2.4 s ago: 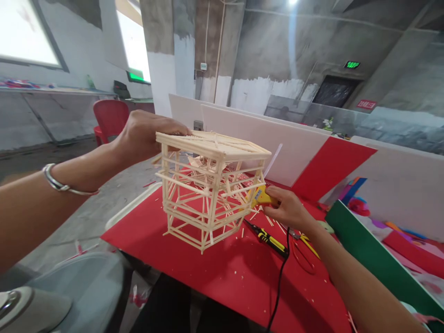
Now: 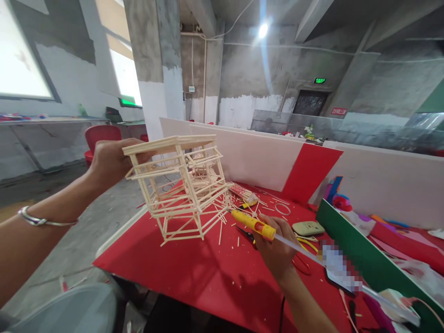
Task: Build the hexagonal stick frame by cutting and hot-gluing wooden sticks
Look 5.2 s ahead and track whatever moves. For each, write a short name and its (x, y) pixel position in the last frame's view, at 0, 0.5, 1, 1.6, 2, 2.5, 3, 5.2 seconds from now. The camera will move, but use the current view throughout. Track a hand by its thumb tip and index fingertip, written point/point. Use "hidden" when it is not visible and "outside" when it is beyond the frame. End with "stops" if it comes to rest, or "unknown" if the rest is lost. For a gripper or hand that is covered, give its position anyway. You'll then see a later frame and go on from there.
hexagonal wooden stick frame: (180, 185) (177, 186) (176, 188) (173, 190) (173, 191) (172, 193) (172, 192) hidden
yellow hot glue gun: (256, 226) (256, 217) (250, 213) (244, 210) (242, 210) (241, 211) (243, 210) (237, 211)
left hand: (146, 155)/(150, 148) (145, 158)/(147, 154) (143, 163)/(144, 159) (141, 167)/(142, 166) (138, 169)/(140, 169) stops
right hand: (259, 225)/(260, 215) (260, 220)/(260, 211) (255, 216)/(257, 209) (248, 212)/(250, 208) (246, 212)/(246, 206) (246, 214)/(247, 208) (240, 215)/(248, 219) (246, 219)/(247, 222)

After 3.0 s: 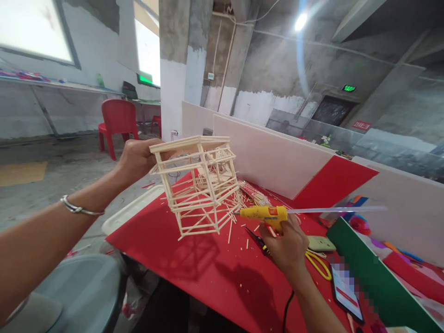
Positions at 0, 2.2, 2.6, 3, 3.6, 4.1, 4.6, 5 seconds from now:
hexagonal wooden stick frame: (196, 182) hidden (212, 176) (213, 178) (217, 178) (218, 179) (216, 182) (215, 183)
right hand: (265, 220)/(272, 225) (272, 225)/(273, 229) (276, 218)/(277, 219) (275, 218)/(278, 211) (273, 220)/(276, 218) (273, 221)/(275, 220) (276, 222)/(278, 219) (271, 224)/(274, 221)

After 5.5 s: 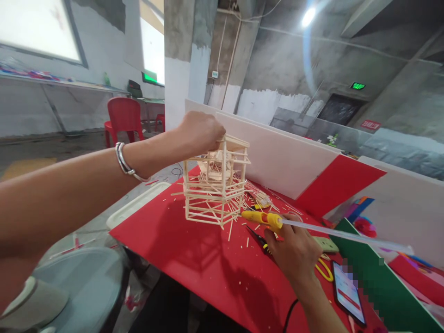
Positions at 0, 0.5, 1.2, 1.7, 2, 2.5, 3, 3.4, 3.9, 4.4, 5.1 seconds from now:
hexagonal wooden stick frame: (215, 179) (218, 172) (205, 166) (194, 167) (194, 167) (205, 164) (210, 167) (211, 166) (224, 160) (245, 160) (245, 155)
yellow hot glue gun: (265, 220) (264, 215) (265, 228) (264, 230) (260, 229) (274, 202) (261, 201) (260, 202) (268, 208) (282, 217) (292, 228)
left hand: (215, 141)/(211, 139) (195, 150)/(192, 144) (169, 170)/(174, 166) (153, 173)/(154, 171) (159, 156)/(156, 156) (179, 145)/(170, 148) (184, 147)/(178, 148) (186, 146)/(182, 144) (197, 137)/(193, 134) (215, 136)/(215, 133) (214, 133)/(214, 132)
right hand: (272, 224)/(276, 219) (266, 224)/(271, 226) (254, 238)/(269, 246) (253, 242)/(267, 252) (250, 240)/(266, 257) (271, 214)/(284, 224) (269, 213)/(275, 203) (268, 215)/(273, 204) (279, 220)/(282, 214) (293, 227)/(298, 222) (288, 236)/(299, 241)

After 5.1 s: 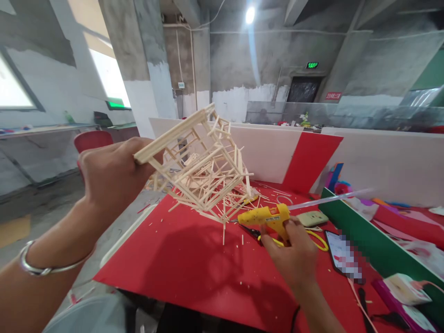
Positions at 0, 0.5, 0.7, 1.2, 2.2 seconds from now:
hexagonal wooden stick frame: (197, 165) (197, 167) (199, 169) (197, 168) (169, 177)
yellow hot glue gun: (266, 218) (254, 217) (252, 217) (258, 218) (242, 214)
left hand: (156, 153)/(156, 152) (154, 154)/(154, 154) (153, 157)/(155, 157) (158, 154)/(155, 155) (122, 178)/(119, 190)
right hand: (264, 227)/(275, 229) (247, 230)/(251, 225) (246, 231)/(250, 228) (253, 230)/(256, 224) (238, 225)/(246, 233)

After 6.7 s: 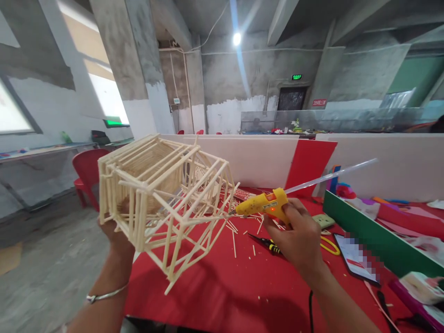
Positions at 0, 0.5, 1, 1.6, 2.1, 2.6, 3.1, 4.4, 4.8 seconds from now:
hexagonal wooden stick frame: hidden (184, 190) (194, 181) (200, 181) (204, 182) (191, 171) (207, 174) (209, 179) (207, 182)
yellow hot glue gun: (266, 204) (266, 208) (273, 206) (269, 207) (272, 208) (271, 226) (265, 228) (260, 229) (264, 227)
right hand: (271, 215)/(275, 208) (270, 218)/(271, 213) (275, 217)/(280, 219) (275, 218)/(277, 217) (278, 219)/(280, 219) (270, 232)/(272, 226) (269, 227)/(267, 219) (262, 228)/(266, 229) (262, 233)/(266, 229)

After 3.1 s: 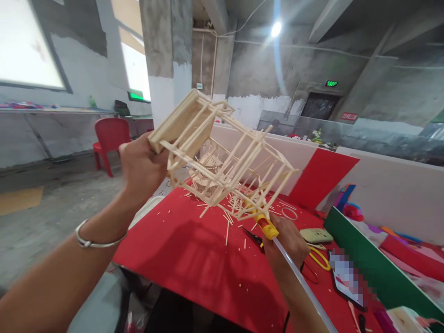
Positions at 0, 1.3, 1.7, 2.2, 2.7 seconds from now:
hexagonal wooden stick frame: (219, 157) (221, 162) (218, 164) (207, 167) (194, 184)
yellow hot glue gun: (263, 222) (257, 222) (261, 222) (271, 213) (274, 203)
left hand: (176, 151)/(173, 149) (175, 148)/(169, 157) (173, 151)/(167, 160) (163, 157)/(158, 167) (149, 174)/(148, 179)
right hand: (267, 222)/(266, 215) (260, 222)/(263, 225) (258, 227)/(262, 225) (259, 220)/(273, 227) (266, 212)/(277, 225)

